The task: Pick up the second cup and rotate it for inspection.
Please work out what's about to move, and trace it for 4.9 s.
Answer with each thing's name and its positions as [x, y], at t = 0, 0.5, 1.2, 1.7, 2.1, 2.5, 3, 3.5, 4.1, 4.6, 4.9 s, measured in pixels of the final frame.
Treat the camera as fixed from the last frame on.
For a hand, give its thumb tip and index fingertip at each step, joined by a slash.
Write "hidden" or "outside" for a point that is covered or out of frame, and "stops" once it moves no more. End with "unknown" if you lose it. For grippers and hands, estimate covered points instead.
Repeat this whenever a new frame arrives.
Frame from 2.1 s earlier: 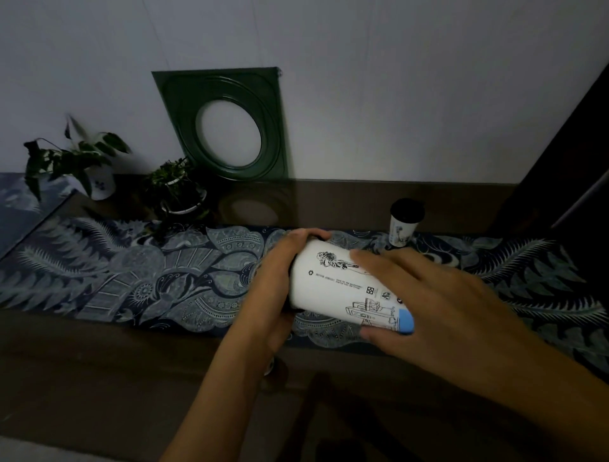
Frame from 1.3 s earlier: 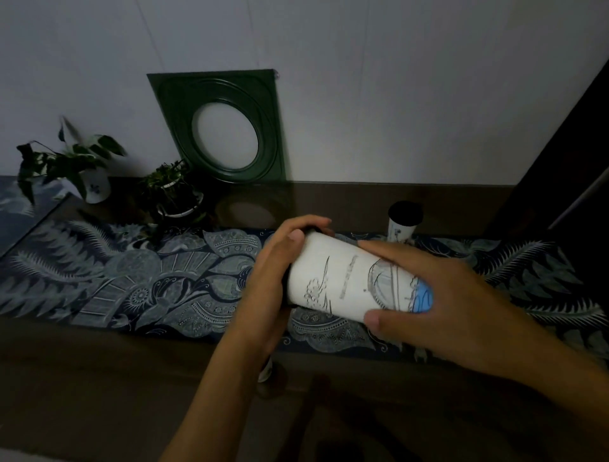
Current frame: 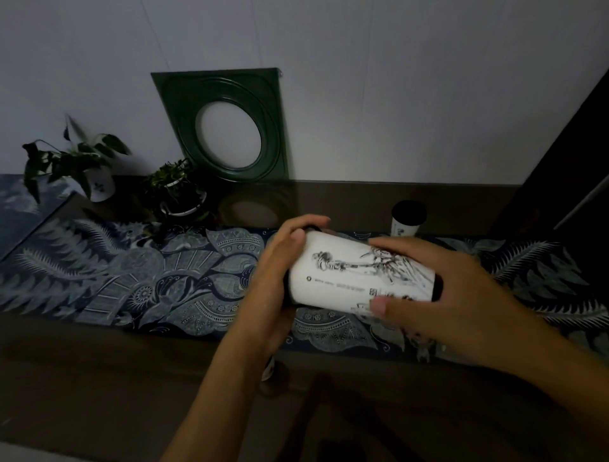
white printed paper cup with black lid: [360, 276] [373, 260] [398, 236] [396, 228] [401, 230] [406, 237] [403, 246] [389, 251] [402, 251] stops
left hand: [305, 231]/[326, 225] [334, 238]/[370, 254] [351, 227]/[411, 251] [312, 213]/[356, 226] [317, 205]/[345, 201] [317, 211]/[348, 206] [314, 213]/[352, 216] [305, 208]/[342, 214] [317, 212]/[361, 224] [318, 217]/[366, 225] [331, 236]/[348, 217]
right hand: [373, 304]/[365, 246] [375, 254]/[385, 190] [394, 194]/[398, 144] [428, 199]/[424, 154] [436, 211]/[436, 182] [437, 210]/[447, 187] [428, 218]/[443, 193] [408, 241]/[412, 208] [423, 232]/[425, 204] [443, 217]/[432, 197] [442, 191]/[439, 205]

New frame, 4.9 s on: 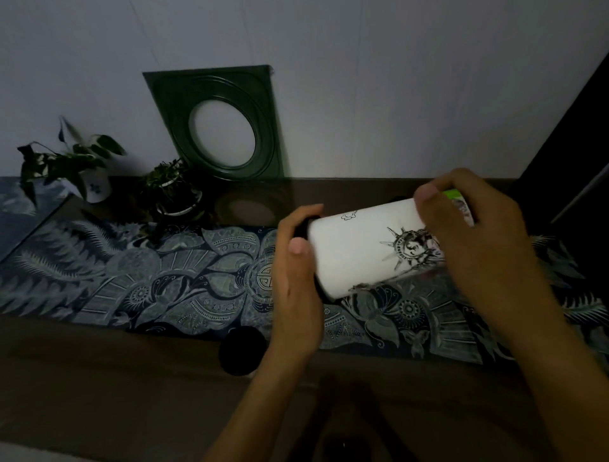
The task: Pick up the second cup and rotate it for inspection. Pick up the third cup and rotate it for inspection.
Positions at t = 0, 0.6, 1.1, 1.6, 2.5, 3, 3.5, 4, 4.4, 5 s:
white printed paper cup with black lid: [383, 245] [383, 249] [387, 250] [397, 252] [387, 273] [353, 313] [334, 366] [333, 365] [333, 365] [339, 361]
left hand: [307, 234]/[328, 214] [312, 237]/[325, 217] [318, 238]/[331, 214] [322, 218]/[340, 214] [344, 258]/[346, 233] [322, 293]/[332, 285] [310, 354]/[320, 346] [310, 357]/[317, 362] [311, 360]/[317, 363] [326, 324]/[313, 295]
right hand: [418, 186]/[417, 201] [425, 195]/[415, 210] [434, 199]/[414, 209] [440, 211]/[422, 212] [431, 235]/[420, 222] [354, 323]/[366, 272] [348, 358]/[340, 347] [350, 358]/[341, 356] [350, 359]/[342, 356] [373, 324]/[387, 298]

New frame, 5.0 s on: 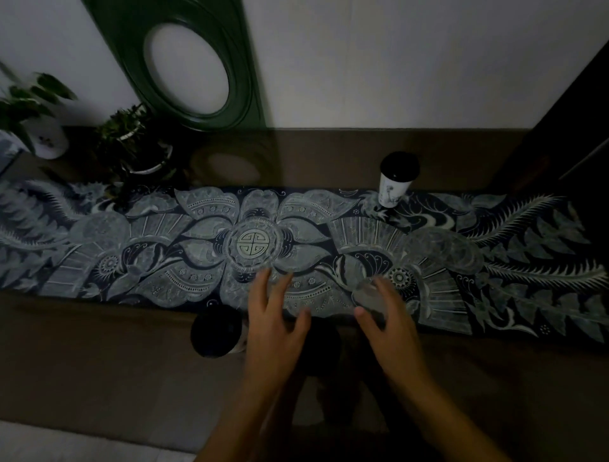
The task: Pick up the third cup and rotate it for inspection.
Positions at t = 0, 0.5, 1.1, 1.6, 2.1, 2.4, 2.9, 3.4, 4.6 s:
white printed paper cup with black lid: [397, 178] [397, 178] [401, 175] [418, 184] [491, 259] [519, 329] [526, 352] [571, 355] outside
left hand: [305, 306]/[290, 275] [387, 204]/[374, 175] [414, 182]/[410, 159] [404, 149]/[409, 154] [420, 202]/[458, 200] [423, 257]/[464, 255] [431, 273]/[463, 266] [472, 254]/[511, 255] [537, 218]/[563, 204]
right hand: [357, 307]/[374, 275] [405, 217]/[432, 199] [379, 201]/[392, 192] [408, 216]/[426, 176] [514, 315]/[503, 220] [540, 405]/[534, 284] [566, 395]/[519, 291] [607, 418]/[559, 301] outside

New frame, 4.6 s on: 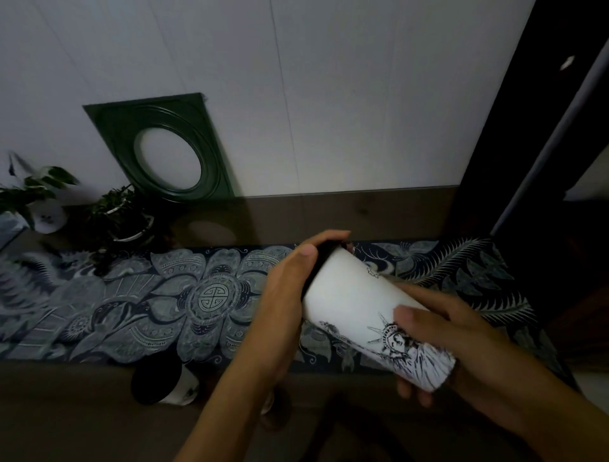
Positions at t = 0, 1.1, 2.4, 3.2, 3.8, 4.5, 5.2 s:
white printed paper cup with black lid: [371, 317] [385, 315] [383, 306] [386, 303] [379, 313] [370, 327] [380, 319]
left hand: [308, 242]/[343, 234] [320, 244]/[351, 230] [318, 247]/[346, 233] [316, 245]/[348, 243] [299, 245]/[335, 222] [305, 242]/[341, 223] [324, 238]/[355, 223]
right hand: [407, 312]/[383, 274] [438, 342]/[400, 276] [390, 377]/[380, 273] [409, 354]/[386, 282] [413, 366]/[393, 277] [391, 373]/[372, 275] [382, 378]/[392, 269]

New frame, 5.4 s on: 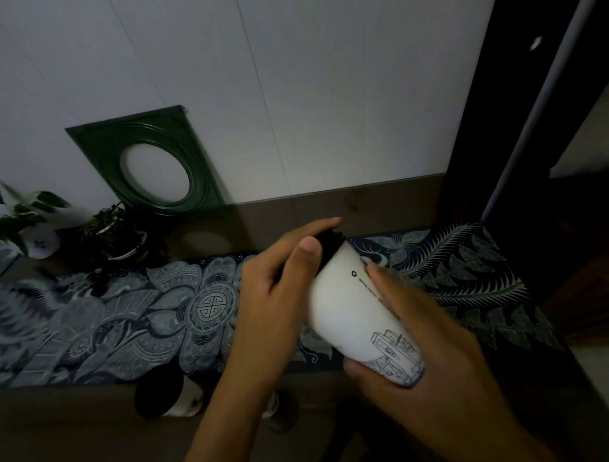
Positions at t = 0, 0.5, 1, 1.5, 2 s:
white printed paper cup with black lid: [359, 312] [367, 310] [361, 306] [367, 318] [384, 316]
left hand: [308, 239]/[339, 222] [316, 242]/[345, 219] [303, 242]/[333, 224] [306, 234]/[340, 220] [322, 238]/[355, 220]
right hand: [342, 387]/[361, 268] [351, 385]/[371, 264] [349, 376]/[362, 262] [378, 363]/[374, 264] [401, 346]/[378, 270]

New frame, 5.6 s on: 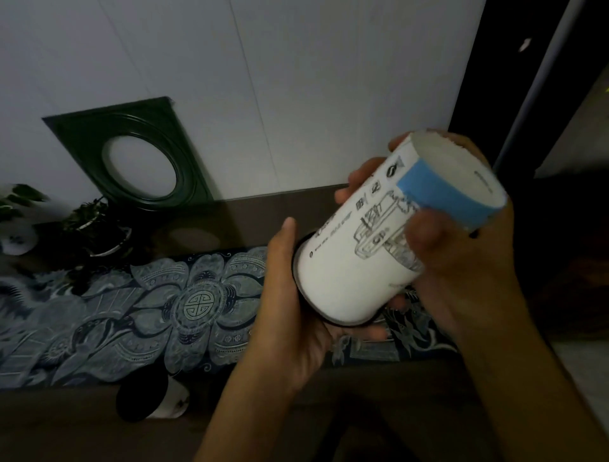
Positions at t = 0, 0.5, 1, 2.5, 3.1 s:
white printed paper cup with black lid: [390, 233] [384, 234] [376, 234] [355, 381] [356, 385]

